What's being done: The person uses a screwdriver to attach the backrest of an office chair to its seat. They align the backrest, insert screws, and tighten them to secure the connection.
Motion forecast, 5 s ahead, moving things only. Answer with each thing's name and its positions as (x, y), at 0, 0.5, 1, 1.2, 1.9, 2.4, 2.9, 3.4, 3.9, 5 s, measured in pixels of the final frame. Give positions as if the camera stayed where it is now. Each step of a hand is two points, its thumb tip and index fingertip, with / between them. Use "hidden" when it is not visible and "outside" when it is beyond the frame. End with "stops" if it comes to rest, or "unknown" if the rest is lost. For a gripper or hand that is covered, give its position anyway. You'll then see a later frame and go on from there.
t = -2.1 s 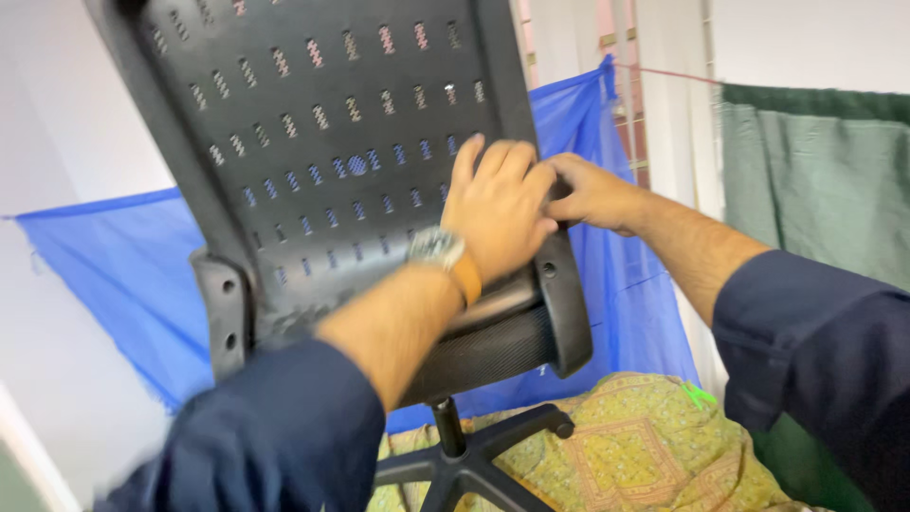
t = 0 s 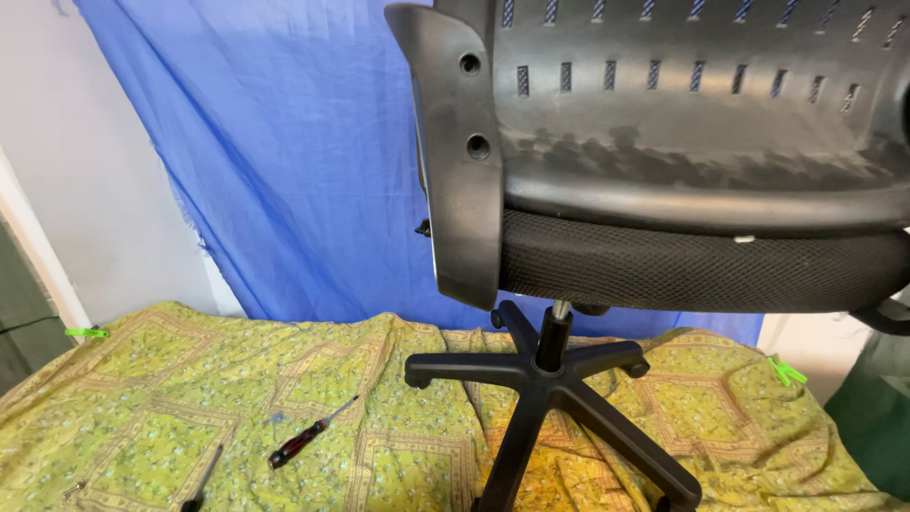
black-handled flathead screwdriver: (198, 495) (377, 415) (649, 295) (802, 227) outside outside outside outside outside outside

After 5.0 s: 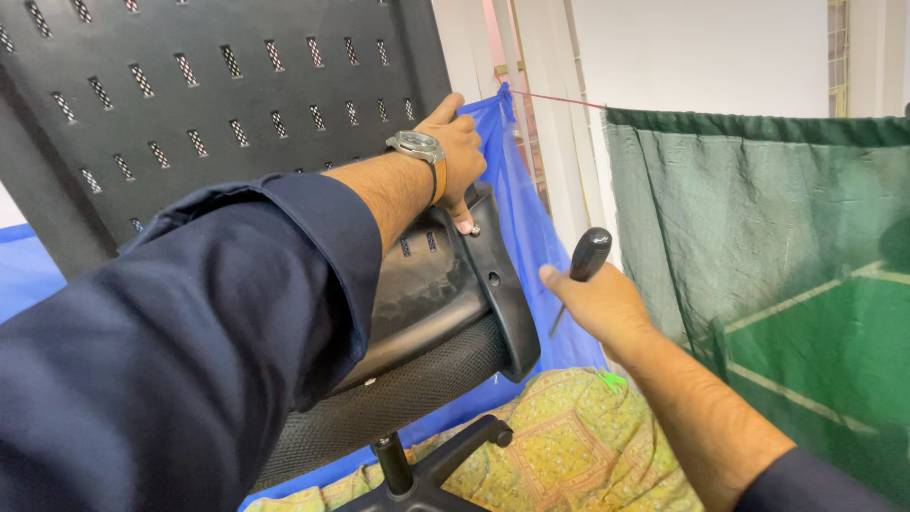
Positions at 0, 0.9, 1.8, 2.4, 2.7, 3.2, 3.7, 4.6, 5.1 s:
black-handled flathead screwdriver: (580, 273) (576, 211) (559, 227) (536, 225) (528, 227) (524, 224) (522, 228) (522, 242) (528, 242)
right hand: (541, 272)/(562, 292) (589, 215)/(615, 186) (575, 215)/(609, 208) (536, 239)/(559, 217) (536, 229)/(573, 223) (526, 239)/(554, 217) (528, 241)/(559, 231) (545, 252)/(551, 233) (536, 247)/(561, 224)

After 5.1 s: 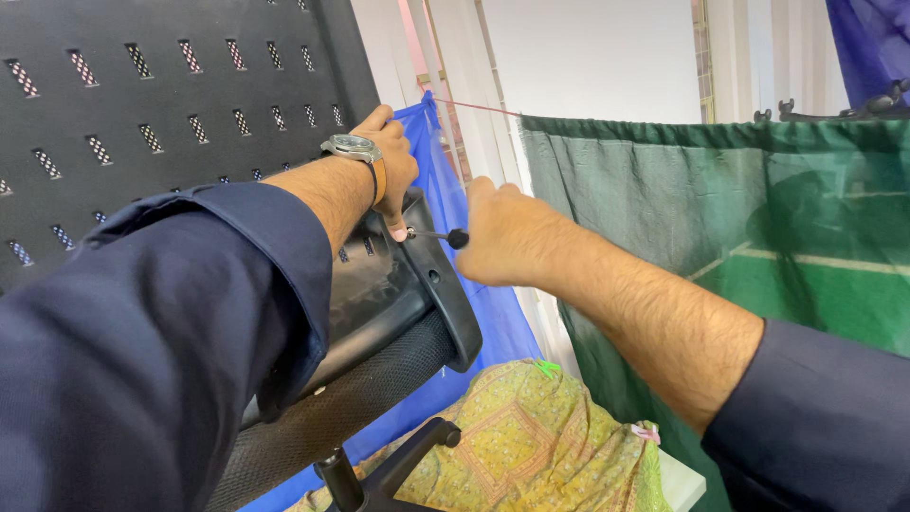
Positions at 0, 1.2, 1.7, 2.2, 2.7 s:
black-handled flathead screwdriver: (458, 239) (441, 233) (446, 229) (440, 229) (453, 230)
right hand: (466, 243)/(487, 222) (466, 241)/(476, 239) (484, 239)/(489, 236) (479, 242)/(469, 228) (473, 238)/(475, 205)

